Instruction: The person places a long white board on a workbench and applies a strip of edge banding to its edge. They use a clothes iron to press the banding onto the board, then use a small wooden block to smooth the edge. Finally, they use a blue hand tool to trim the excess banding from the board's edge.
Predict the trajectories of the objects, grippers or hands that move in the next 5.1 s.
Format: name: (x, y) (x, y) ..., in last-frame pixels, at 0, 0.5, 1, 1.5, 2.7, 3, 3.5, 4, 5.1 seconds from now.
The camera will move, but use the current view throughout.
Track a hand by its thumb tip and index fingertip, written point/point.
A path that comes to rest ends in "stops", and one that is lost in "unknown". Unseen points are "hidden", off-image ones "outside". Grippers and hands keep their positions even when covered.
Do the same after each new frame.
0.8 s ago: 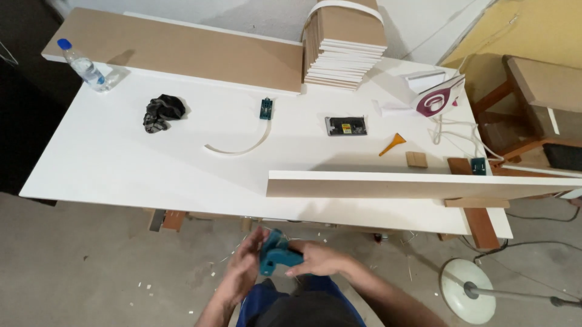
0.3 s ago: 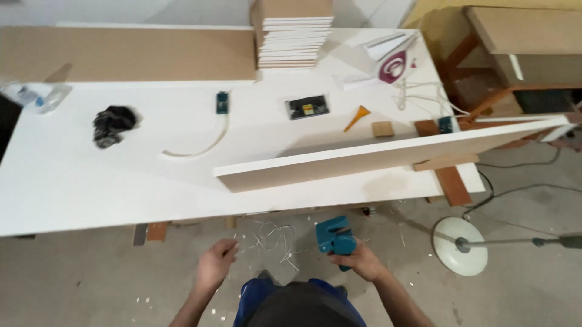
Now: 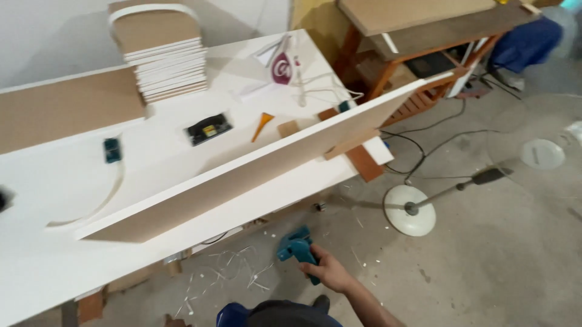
teal edge banding trimmer with handle: (300, 251) (381, 171) (413, 57) (418, 70) (412, 81) (432, 63) (415, 137) (302, 296) (126, 146)
left hand: (190, 312)/(177, 307) (384, 178)/(377, 182) (415, 67)/(394, 65) (417, 79)/(395, 86) (399, 96)/(389, 90) (428, 80)/(414, 66) (383, 155)/(392, 131) (300, 286)/(299, 285) (133, 159)/(123, 165)
right hand: (300, 264)/(299, 255) (377, 208)/(383, 178) (402, 127)/(402, 123) (397, 101)/(396, 102) (421, 74)/(399, 94) (432, 71)/(414, 71) (407, 131)/(400, 135) (338, 251)/(316, 246) (304, 205)/(312, 205)

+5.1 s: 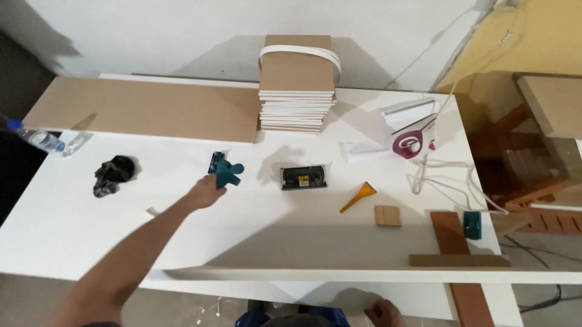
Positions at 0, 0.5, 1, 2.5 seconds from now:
teal edge banding trimmer with handle: (225, 174) (263, 157) (257, 159) (257, 159)
long board with white edge banding: (391, 274) (391, 274) (391, 274) (194, 269)
left hand: (225, 187)/(216, 186) (262, 166)/(255, 161) (283, 202)/(282, 180) (155, 261)/(177, 244)
right hand: (365, 309)/(374, 313) outside outside (373, 292)/(374, 281)

